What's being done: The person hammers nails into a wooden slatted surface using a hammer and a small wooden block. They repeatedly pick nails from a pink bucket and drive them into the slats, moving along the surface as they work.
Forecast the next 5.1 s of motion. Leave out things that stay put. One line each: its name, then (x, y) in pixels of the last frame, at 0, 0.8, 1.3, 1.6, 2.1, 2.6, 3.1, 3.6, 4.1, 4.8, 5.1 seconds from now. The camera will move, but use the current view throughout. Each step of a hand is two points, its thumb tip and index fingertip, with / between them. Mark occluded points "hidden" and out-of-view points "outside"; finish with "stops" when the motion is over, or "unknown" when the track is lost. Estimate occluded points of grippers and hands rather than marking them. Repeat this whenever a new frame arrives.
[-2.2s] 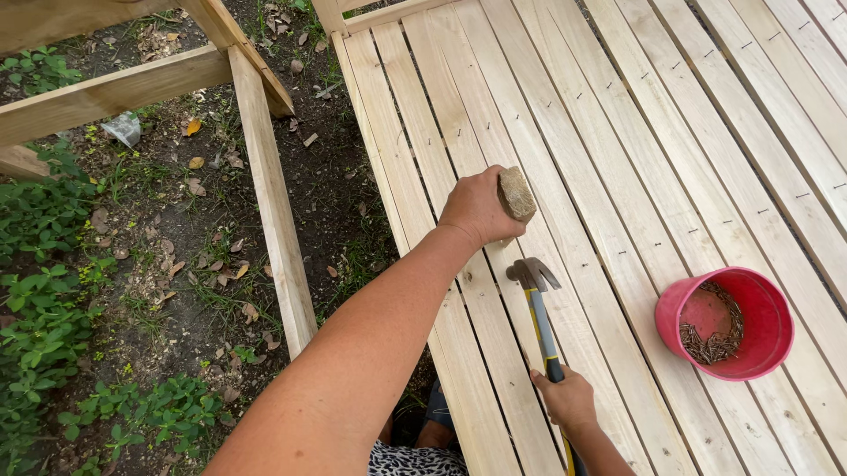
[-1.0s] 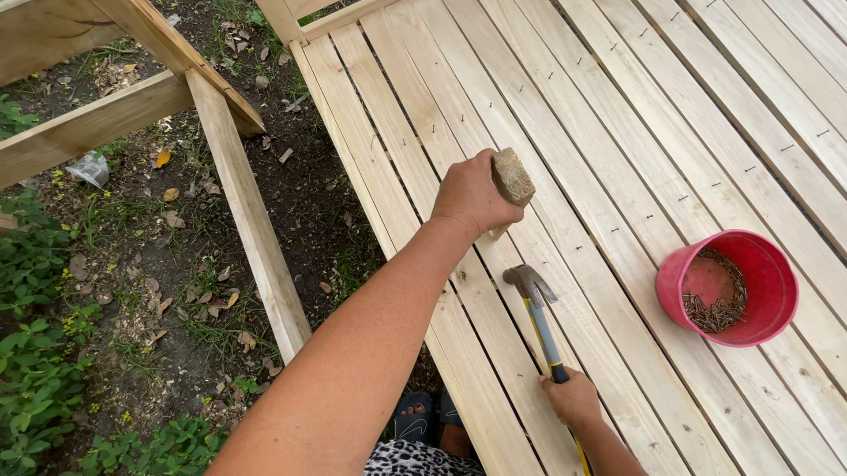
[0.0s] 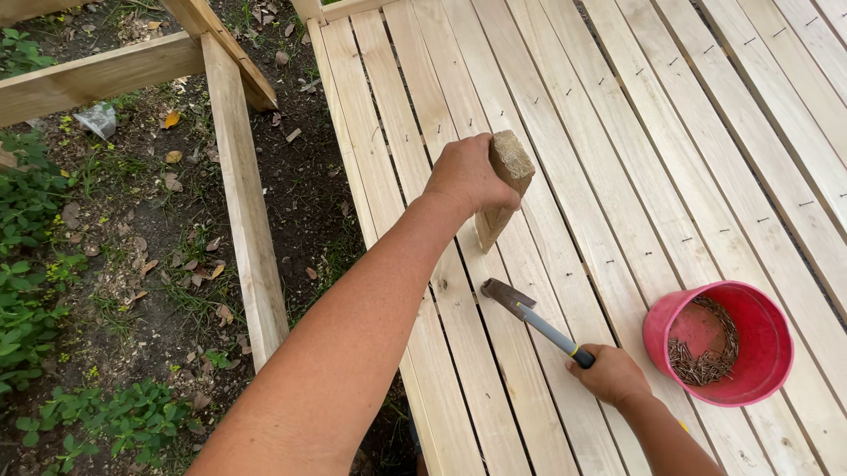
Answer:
claw hammer with yellow and grey handle: (553, 336) (543, 342) (539, 322) (529, 301) (521, 280) (555, 287) (609, 205) (592, 224) (602, 226) (581, 216) (580, 217)
small wooden wedge block: (506, 182) (487, 181) (474, 173) (465, 187) (474, 191) (487, 190) (486, 175) (493, 175) (490, 175) (480, 175) (474, 174)
left hand: (516, 209)/(499, 159) (496, 208)/(481, 161) (487, 199)/(467, 149) (481, 216)/(455, 163) (495, 219)/(467, 168) (502, 230)/(479, 174) (504, 208)/(481, 156) (507, 205)/(484, 153) (504, 209)/(483, 156) (494, 202)/(471, 147) (489, 200)/(467, 150)
right hand: (567, 366)/(575, 365) (564, 369)/(572, 374) (559, 350)/(566, 348) (548, 331)/(555, 330) (538, 322)/(546, 320) (570, 333)/(583, 333) (581, 269)/(597, 281) (572, 275)/(591, 285) (579, 283)/(597, 293) (570, 270)/(591, 277) (571, 267)/(590, 273)

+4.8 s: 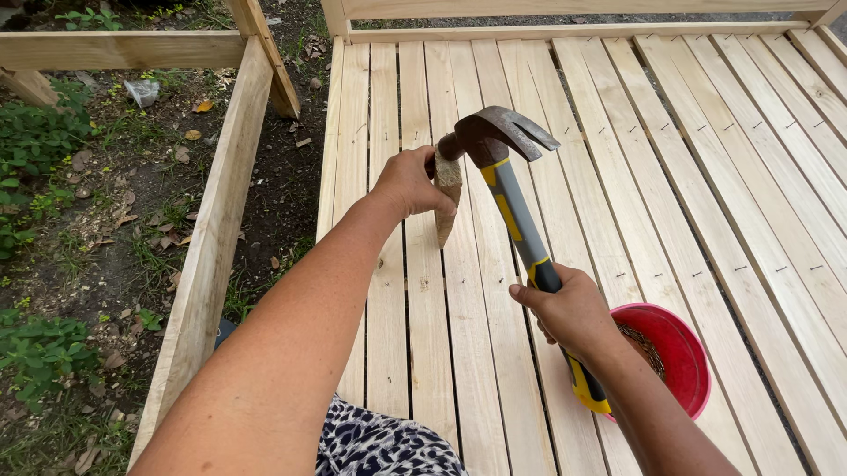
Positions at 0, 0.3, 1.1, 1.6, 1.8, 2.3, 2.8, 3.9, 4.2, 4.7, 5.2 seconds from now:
claw hammer with yellow and grey handle: (527, 238) (526, 238) (528, 233) (534, 249) (552, 277) (541, 311) (537, 305) (531, 372) (520, 375) (520, 371) (515, 368)
right hand: (510, 290)/(529, 302) (511, 287)/(529, 297) (511, 289)/(531, 301) (514, 302)/(531, 313) (526, 329)/(541, 343) (524, 357)/(538, 369) (520, 350)/(536, 364) (561, 388)/(558, 379) (552, 388)/(546, 376) stops

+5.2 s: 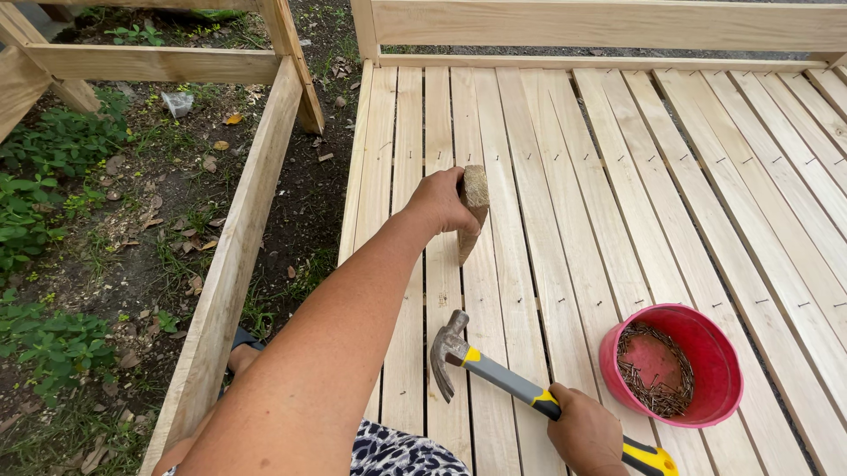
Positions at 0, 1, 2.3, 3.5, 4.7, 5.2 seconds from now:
claw hammer with yellow and grey handle: (527, 391) (533, 347) (533, 337) (556, 309) (607, 250) (629, 237)
small wooden wedge block: (474, 206) (478, 204) (468, 207) (496, 201) stops
left hand: (478, 237)/(473, 188) (480, 233)/(472, 186) (473, 234)/(466, 183) (505, 233)/(492, 188) stops
right hand: (561, 412)/(552, 400) (539, 390)/(552, 384) (532, 383)/(546, 383) (536, 336)/(548, 347) (563, 302)/(581, 314) (581, 291)/(597, 305)

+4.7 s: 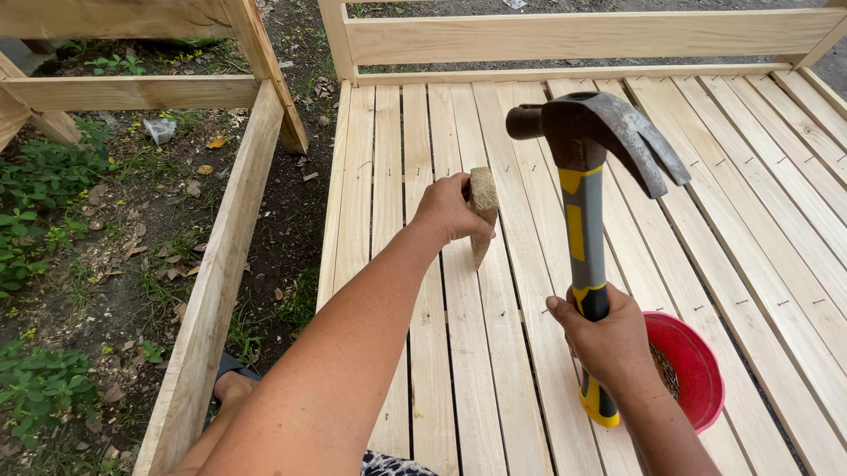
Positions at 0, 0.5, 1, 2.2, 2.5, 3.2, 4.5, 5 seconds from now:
claw hammer with yellow and grey handle: (588, 258) (607, 244) (572, 263) (572, 336) (550, 358) (574, 326) (530, 354) (525, 346)
small wooden wedge block: (483, 210) (481, 214) (484, 217) (485, 217) (487, 217) (487, 218) (499, 216) (496, 218)
left hand: (493, 241)/(481, 196) (490, 243)/(478, 195) (491, 247)/(481, 200) (489, 252)/(480, 201) (492, 251)/(481, 199) (491, 252)/(483, 203) (516, 247)/(493, 198) (512, 254)/(497, 200)
right hand: (547, 311)/(566, 323) (563, 300)/(581, 314) (552, 325)/(572, 339) (555, 389)/(572, 398) (544, 401)/(563, 393) (556, 385)/(575, 399) (520, 403)/(535, 407) (516, 397)/(529, 401)

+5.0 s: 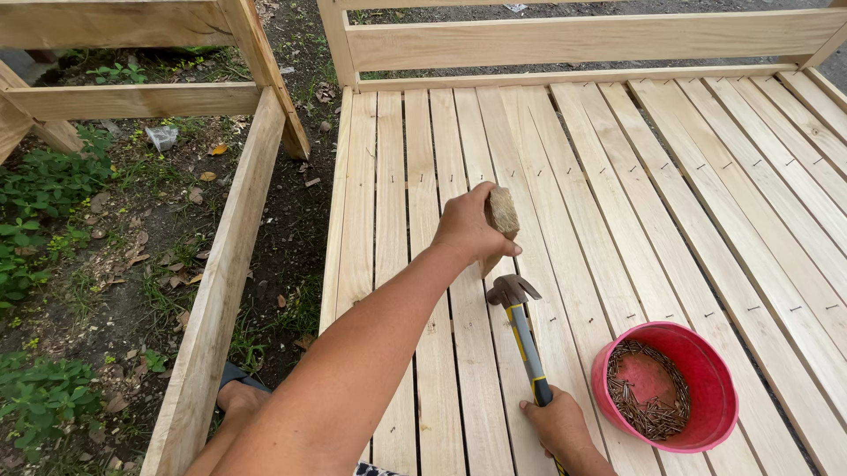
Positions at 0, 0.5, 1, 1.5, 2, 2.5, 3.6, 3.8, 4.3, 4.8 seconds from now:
claw hammer with yellow and grey handle: (531, 352) (527, 345) (502, 301) (477, 272) (481, 269) (485, 288) (478, 253) (479, 172) (459, 212) (446, 253)
small wooden wedge block: (500, 223) (522, 195) (395, 191) (356, 178) (356, 169) (390, 149) (405, 151) (406, 152) (409, 150) (414, 149)
left hand: (517, 260)/(501, 205) (537, 228)/(530, 159) (420, 214)/(398, 164) (375, 209)/(361, 152) (374, 202)/(365, 145) (398, 182)/(401, 125) (418, 175)/(408, 129) stops
right hand: (522, 403)/(535, 407) (520, 392)/(533, 397) (501, 344)/(516, 343) (483, 313)/(493, 308) (490, 308)/(497, 306) (496, 323)/(502, 327) (470, 295)/(482, 306) (456, 210)/(472, 226) (450, 249)/(464, 260) (449, 288)/(461, 291)

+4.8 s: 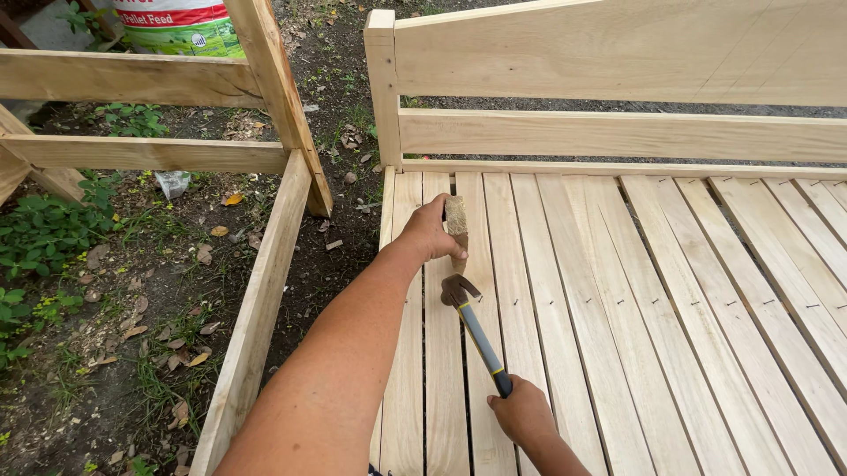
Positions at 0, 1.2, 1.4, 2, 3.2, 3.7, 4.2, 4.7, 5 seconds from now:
claw hammer with yellow and grey handle: (484, 346) (494, 357) (508, 321) (509, 318) (521, 325) (496, 324) (524, 347) (550, 351) (548, 350)
small wooden wedge block: (457, 229) (452, 228) (449, 235) (460, 245) (462, 234) (462, 224) (468, 225) (465, 182) (485, 201)
left hand: (464, 257)/(454, 205) (464, 231)/(464, 184) (465, 216)/(458, 179) (489, 193)/(479, 171) (483, 186)/(478, 166) (480, 223)/(474, 166) (491, 245)/(465, 186) (486, 203)/(468, 148) (508, 226)/(484, 171)
right hand: (489, 392)/(501, 394) (498, 408)/(513, 413) (501, 373)/(513, 384) (504, 369)/(519, 384) (505, 363)/(516, 370) (499, 374)/(510, 375) (527, 402)/(543, 407) (534, 397)/(546, 403) (533, 398)/(544, 404)

